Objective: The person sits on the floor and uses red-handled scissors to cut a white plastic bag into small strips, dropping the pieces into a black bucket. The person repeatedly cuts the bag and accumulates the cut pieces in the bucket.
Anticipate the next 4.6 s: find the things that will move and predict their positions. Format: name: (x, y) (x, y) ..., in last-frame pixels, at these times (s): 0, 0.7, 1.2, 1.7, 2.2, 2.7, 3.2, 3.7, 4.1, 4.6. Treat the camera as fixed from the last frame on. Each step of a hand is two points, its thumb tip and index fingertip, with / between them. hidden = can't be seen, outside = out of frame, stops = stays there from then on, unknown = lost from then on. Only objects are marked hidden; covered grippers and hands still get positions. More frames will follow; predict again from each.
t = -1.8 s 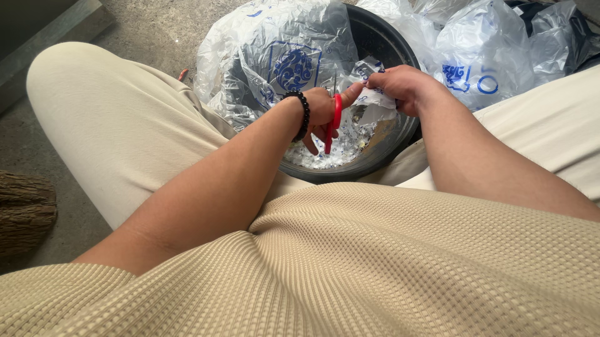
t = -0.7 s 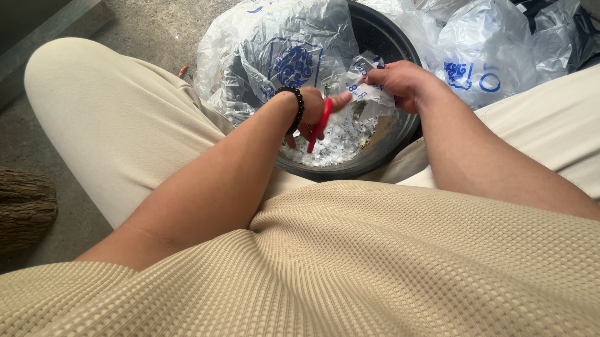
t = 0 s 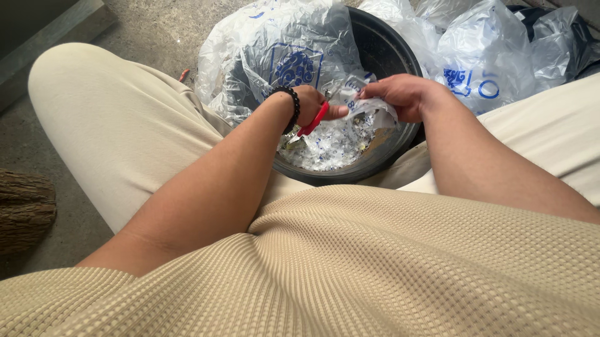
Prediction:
small piece of white plastic bag with blue print: (367, 103) (366, 95) (372, 105) (368, 116) (368, 119) (369, 112) (366, 114) (365, 102) (364, 102) (366, 111)
left hand: (353, 114)/(320, 122) (357, 91)/(327, 128) (350, 105)/(318, 127) (347, 116)/(313, 126) (346, 126)/(308, 128) (352, 113)/(308, 134) (354, 114)/(317, 131) (355, 106)/(326, 134) (344, 96)/(318, 122) (346, 111)/(305, 128)
right hand: (361, 93)/(357, 101) (360, 84)/(357, 89) (358, 92)/(359, 96) (358, 105)/(357, 107) (357, 110)/(354, 114) (357, 102)/(359, 106) (353, 108)/(356, 112) (357, 89)/(359, 92) (357, 91)/(359, 92) (355, 99)/(356, 102)

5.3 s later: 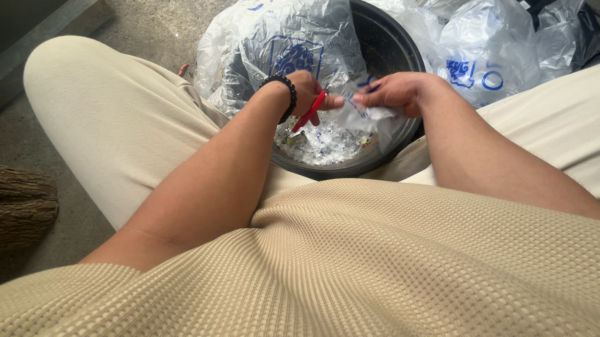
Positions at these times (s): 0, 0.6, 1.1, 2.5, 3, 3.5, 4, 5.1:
red-handled scissors: (320, 98) (315, 73) (317, 70) (303, 70) (308, 65) (308, 57) (306, 65) (329, 105)
small piece of white plastic bag with blue print: (367, 110) (353, 90) (353, 87) (341, 88) (347, 80) (345, 78) (340, 86) (357, 93)
left hand: (350, 106)/(325, 113) (340, 75)/(331, 71) (316, 52)/(325, 76) (325, 79)/(321, 77) (334, 70)/(321, 70) (330, 58)/(320, 50) (329, 77)/(317, 64) (351, 91)/(328, 124)
right hand: (354, 97)/(353, 104) (348, 74)/(350, 76) (349, 81)/(353, 76) (352, 79)/(346, 64) (347, 66)/(347, 60) (350, 68)/(347, 61) (346, 59)/(339, 69) (353, 83)/(354, 81)

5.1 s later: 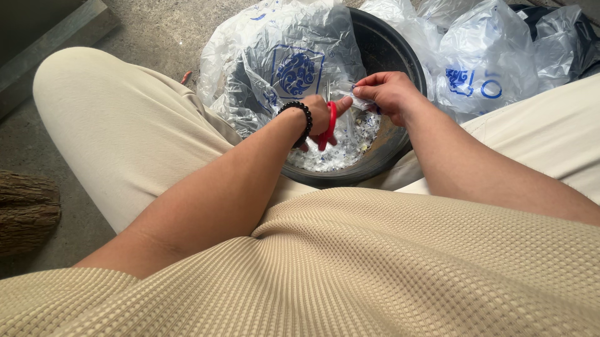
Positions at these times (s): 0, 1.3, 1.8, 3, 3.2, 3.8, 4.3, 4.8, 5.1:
red-handled scissors: (331, 112) (337, 104) (333, 102) (331, 113) (327, 106) (332, 114) (331, 111) (313, 79) (313, 76)
small piece of white plastic bag with blue print: (359, 100) (359, 97) (358, 100) (362, 103) (363, 103) (359, 104) (359, 104) (347, 99) (349, 100)
left hand: (352, 98)/(330, 131) (355, 82)/(338, 115) (354, 86)/(339, 116) (362, 111)/(329, 132) (353, 97)/(326, 122) (358, 116)/(332, 129) (353, 122)/(319, 128) (334, 87)/(322, 83) (334, 61)/(320, 77)
right hand: (355, 91)/(356, 89) (351, 82)/(351, 80) (347, 88)/(348, 85) (350, 91)/(349, 91) (353, 91)/(351, 91) (352, 89)/(352, 91) (348, 90)/(350, 90) (339, 81)/(340, 80) (339, 88)/(340, 86)

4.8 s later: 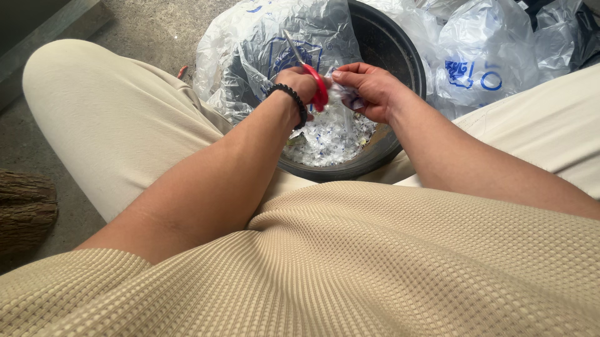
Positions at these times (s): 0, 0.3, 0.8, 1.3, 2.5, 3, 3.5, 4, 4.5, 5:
red-handled scissors: (310, 72) (310, 70) (333, 93) (336, 104) (323, 109) (322, 112) (336, 109) (320, 87) (308, 74) (323, 102)
small piece of white plastic bag with blue print: (345, 93) (347, 94) (356, 83) (356, 88) (359, 103) (358, 108) (355, 101) (353, 101) (343, 98) (350, 92)
left hand: (331, 81)/(319, 77) (332, 54)/(317, 70) (353, 85)/(335, 105) (357, 95)/(329, 126) (347, 112)/(310, 133) (340, 125)/(313, 128) (365, 100)/(333, 131) (347, 82)/(326, 90) (328, 84)/(325, 83) (345, 109)/(316, 119)
right hand: (337, 75)/(338, 74) (337, 82)/(338, 80) (349, 70)/(352, 67) (347, 74)/(348, 75) (348, 94)/(353, 98) (345, 100)/(351, 103) (346, 86)/(349, 85) (344, 94)/(348, 84) (338, 85)/(338, 87) (351, 85)/(351, 85)

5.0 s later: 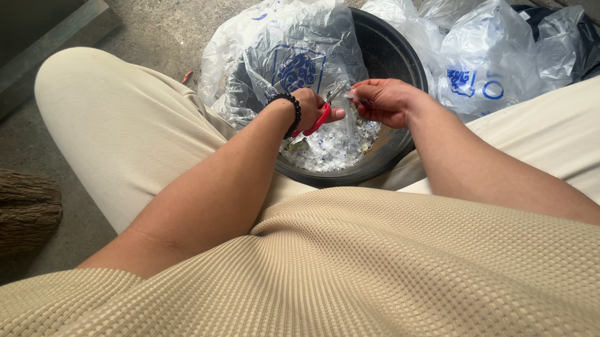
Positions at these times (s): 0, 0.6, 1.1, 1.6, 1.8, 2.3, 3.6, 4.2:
red-handled scissors: (324, 109) (324, 110) (325, 114) (338, 111) (337, 108) (337, 109) (315, 89) (324, 100)
small piece of white plastic bag with blue print: (352, 99) (349, 100) (352, 102) (352, 94) (341, 92) hidden (340, 101) (343, 101)
left hand: (347, 115)/(318, 125) (344, 122)/(322, 126) (345, 127)/(318, 131) (358, 91)/(336, 129) (357, 88)/(340, 122) (355, 87)/(337, 125) (338, 93)/(326, 95) (335, 90)/(330, 103)
right hand: (352, 92)/(352, 93) (349, 96)/(350, 99) (349, 96)/(349, 101) (350, 85)/(351, 85) (343, 89)/(344, 86) (341, 94)/(337, 97) (338, 98)/(341, 94) (347, 97)/(348, 98)

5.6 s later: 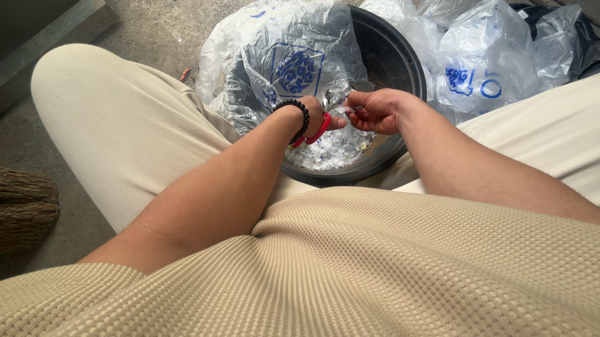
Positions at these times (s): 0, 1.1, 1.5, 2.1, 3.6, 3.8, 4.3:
red-handled scissors: (323, 118) (337, 115) (337, 110) (335, 112) (323, 118) (328, 119) (326, 112)
small piece of white plastic bag with blue print: (344, 107) (346, 89) (342, 88) (341, 94) (346, 109) (344, 107) (344, 112)
left hand: (348, 127)/(310, 133) (356, 93)/(336, 134) (357, 94)/(343, 125) (360, 102)/(338, 129) (347, 127)/(310, 133) (346, 134)/(314, 134) (344, 124)/(313, 130)
right hand: (344, 103)/(350, 108) (348, 86)/(348, 92) (344, 87)/(346, 87) (344, 88)/(347, 90) (347, 108)/(351, 101) (345, 109)/(345, 107) (340, 107)/(344, 108)

